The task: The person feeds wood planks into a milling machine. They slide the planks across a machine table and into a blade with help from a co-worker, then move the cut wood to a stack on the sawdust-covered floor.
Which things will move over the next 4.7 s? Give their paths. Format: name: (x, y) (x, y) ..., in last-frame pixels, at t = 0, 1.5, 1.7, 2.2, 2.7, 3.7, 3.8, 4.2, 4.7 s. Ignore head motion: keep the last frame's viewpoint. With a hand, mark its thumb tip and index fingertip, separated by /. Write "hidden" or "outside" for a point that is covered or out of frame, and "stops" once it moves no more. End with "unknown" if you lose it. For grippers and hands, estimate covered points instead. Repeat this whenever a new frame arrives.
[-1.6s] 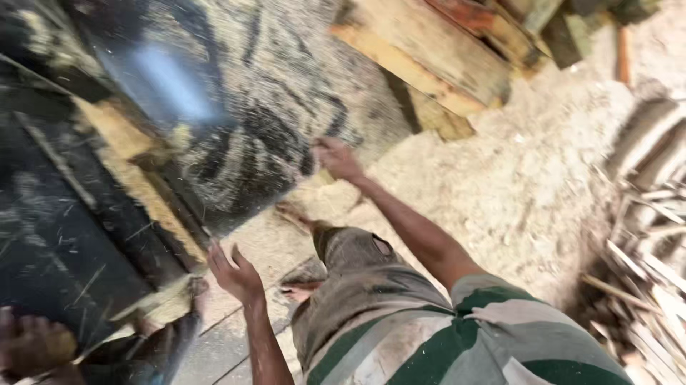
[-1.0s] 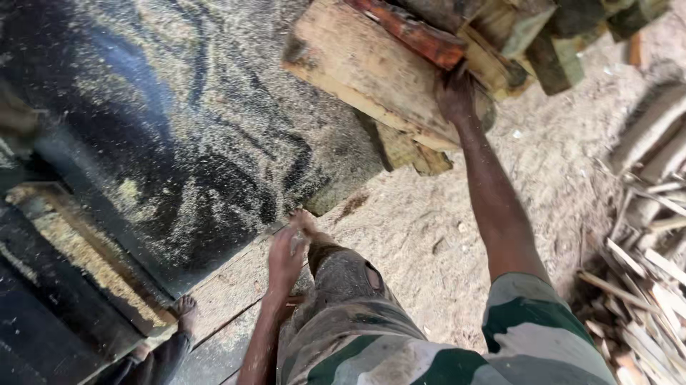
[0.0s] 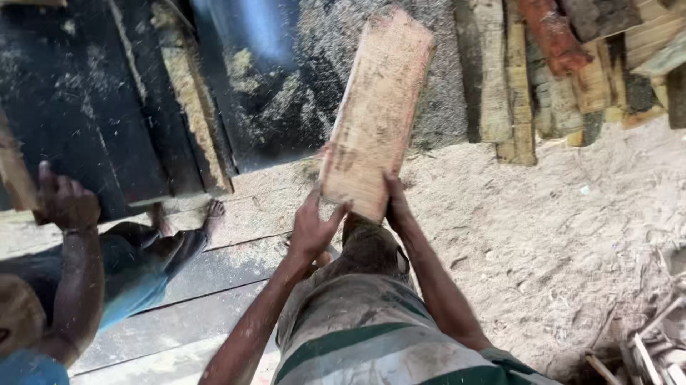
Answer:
wide pale wood plank: (377, 112) (369, 112) (371, 127) (365, 138) (368, 123) (352, 139) (338, 154) (284, 176) (237, 99)
left hand: (350, 211)/(321, 178) (213, 307)/(221, 292) (247, 298)/(233, 290) (281, 299)/(265, 302) (304, 192)/(298, 186) (351, 200)/(357, 206) (319, 210)/(315, 213) (264, 241)/(266, 237) (219, 174)/(206, 164)
right hand: (383, 178)/(374, 171) (380, 175)/(372, 168) (378, 176)/(367, 170) (373, 187)/(381, 172) (415, 134)/(448, 112) (384, 179)/(395, 161) (365, 195)/(376, 174) (305, 219)/(327, 194) (261, 128)/(285, 117)

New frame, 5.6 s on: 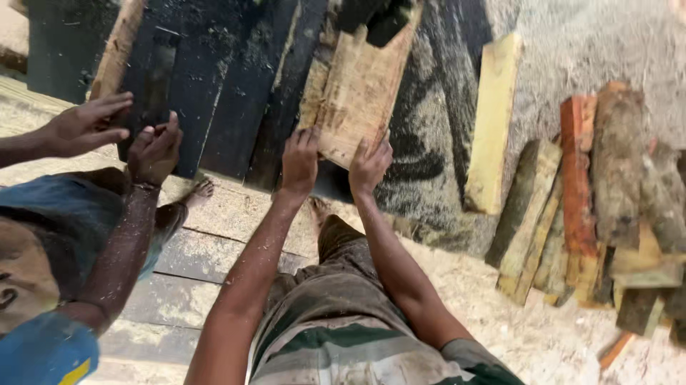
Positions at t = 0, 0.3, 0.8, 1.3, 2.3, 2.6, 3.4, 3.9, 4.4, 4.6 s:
wide pale wood plank: (364, 91) (370, 63) (374, 60) (374, 60) (374, 60) (374, 60) (474, 76) (414, 139) (345, 147) (352, 119)
yellow slab with dark bark: (493, 123) (493, 123) (498, 120) (376, 192) (334, 113) (336, 108) (353, 56) (353, 56) hidden hidden
left hand: (315, 138)/(318, 117) (336, 92)/(334, 76) (301, 219)/(300, 214) (335, 289)/(325, 249) (319, 209)/(304, 163) (294, 195)/(301, 167) (317, 117)/(315, 99) (330, 257)/(324, 230) (301, 220)/(303, 198) (307, 186)/(311, 160)
right hand: (366, 122)/(396, 115) (378, 56)/(413, 48) (482, 136)/(514, 117) (348, 208)/(387, 201) (328, 118)/(345, 103) (339, 164)/(329, 148) (430, 74)/(496, 65) (374, 159)/(442, 148) (299, 160)/(374, 141) (307, 114)/(387, 92)

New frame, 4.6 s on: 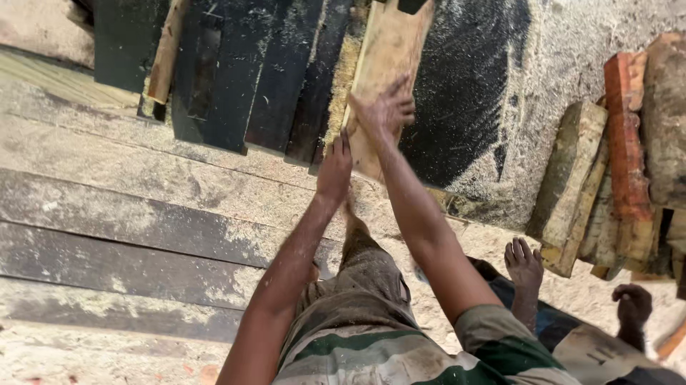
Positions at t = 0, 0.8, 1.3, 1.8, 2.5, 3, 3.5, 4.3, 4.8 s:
wide pale wood plank: (386, 80) (422, 1) outside outside outside (513, 6) (451, 110) (387, 65) (407, 12)
yellow slab with dark bark: hidden hidden (479, 110) (369, 161) (379, 75) (387, 38) stops
left hand: (341, 159)/(344, 133) (367, 54)/(369, 28) (353, 170)/(357, 160) (344, 242)/(343, 240) (346, 184)/(348, 186) (340, 222)/(324, 217) (372, 216)/(364, 182) (344, 154)/(343, 117) (353, 103)/(354, 82)
right hand: (339, 86)/(418, 57) (415, 8)/(443, 1) (443, 134)/(495, 134) (358, 199)/(383, 178) (382, 66)/(395, 48) (452, 54)/(520, 32) (390, 148)/(443, 140) (391, 62)/(406, 66) (407, 73)/(412, 69)

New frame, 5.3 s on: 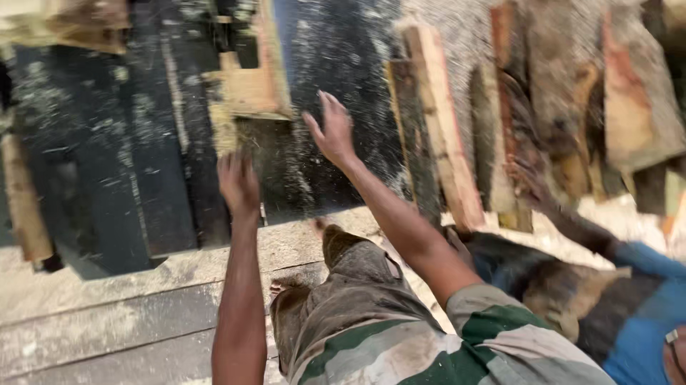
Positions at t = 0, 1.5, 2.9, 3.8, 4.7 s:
wide pale wood plank: (257, 80) (257, 80) (257, 80) (205, 243) (290, 99)
narrow pinkish knotty plank: (445, 123) (324, 209) (235, 99) hidden (381, 82)
left hand: (249, 154)/(246, 143) (295, 292)/(294, 281) (248, 113)/(240, 129) (266, 255)/(259, 230) (233, 122)/(227, 103)
right hand: (303, 101)/(322, 74) (295, 263)/(314, 248) (245, 87)/(242, 88) (229, 175)/(290, 144) (305, 86)/(336, 64)

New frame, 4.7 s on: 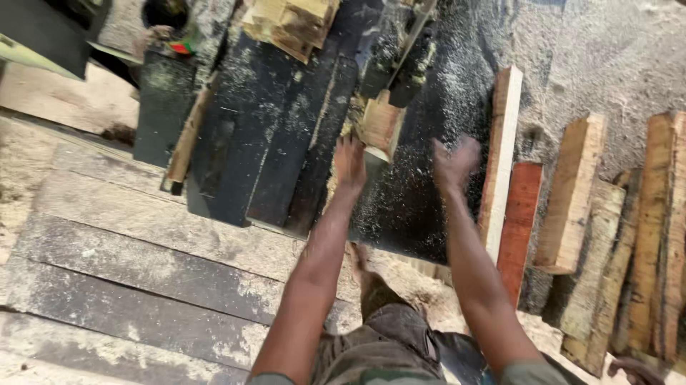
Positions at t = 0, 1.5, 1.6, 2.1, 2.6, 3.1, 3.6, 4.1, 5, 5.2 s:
wide pale wood plank: (381, 126) (381, 126) (381, 126) (381, 126) (444, 177) (360, 181) (366, 133) (467, 132) stops
narrow pinkish knotty plank: (499, 160) (359, 176) (361, 162) (372, 126) (376, 112) hidden hidden hidden hidden hidden
red wood plank: (518, 230) (518, 230) (518, 230) (518, 230) (518, 230) (518, 230) (518, 230) (525, 206) (354, 184) (358, 170)
left hand: (357, 145)/(361, 129) (349, 267)/(328, 239) (337, 257)/(343, 233) (363, 174)/(365, 148) (373, 253)/(377, 230) (330, 263)/(331, 235) (349, 190)/(352, 158) (354, 198)/(350, 177) (341, 249)/(342, 267) (353, 229)/(330, 241)
right hand: (432, 139)/(464, 132) (347, 149)/(379, 136) (347, 179)/(366, 158) (372, 123)/(379, 102) (425, 198)/(469, 175) (329, 184)/(387, 166) (388, 146)/(391, 135) (467, 185)/(514, 174) (332, 187)/(368, 177) (341, 156)/(377, 143)

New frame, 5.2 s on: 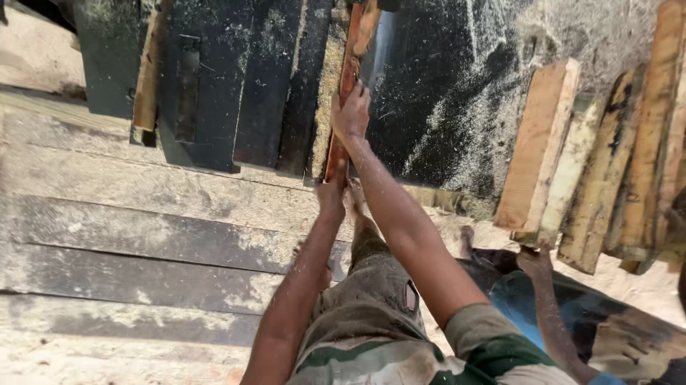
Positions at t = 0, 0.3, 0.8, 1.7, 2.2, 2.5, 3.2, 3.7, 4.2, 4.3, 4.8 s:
wide pale wood plank: outside outside outside (363, 163) (353, 66) (354, 61) (362, 42) (362, 42) hidden hidden hidden
red wood plank: (349, 91) (352, 78) (356, 41) (365, 8) hidden hidden hidden hidden hidden hidden hidden
tan squared wood block: (537, 144) (537, 144) (537, 144) (537, 144) (537, 144) (537, 144) (537, 144) (538, 148) (366, 160) (349, 142) (352, 74)
left hand: (348, 161)/(325, 179) (338, 185)/(330, 156) (346, 95)/(341, 66) (333, 255)/(337, 227) (337, 163)/(337, 133) (331, 145)/(335, 113) (340, 68)/(341, 64) (366, 239)/(365, 221) (329, 248)/(331, 224) (323, 235)/(323, 215) (336, 147)/(333, 120)
right hand: (327, 78)/(366, 60) (334, 95)/(347, 71) (367, 35)/(366, 24) (334, 187)/(376, 160) (329, 68)/(380, 37) (351, 95)/(361, 79) (410, 41)/(437, 33) (489, 176)/(539, 169) (335, 194)/(382, 176) (321, 177)/(370, 152) (329, 74)/(375, 50)

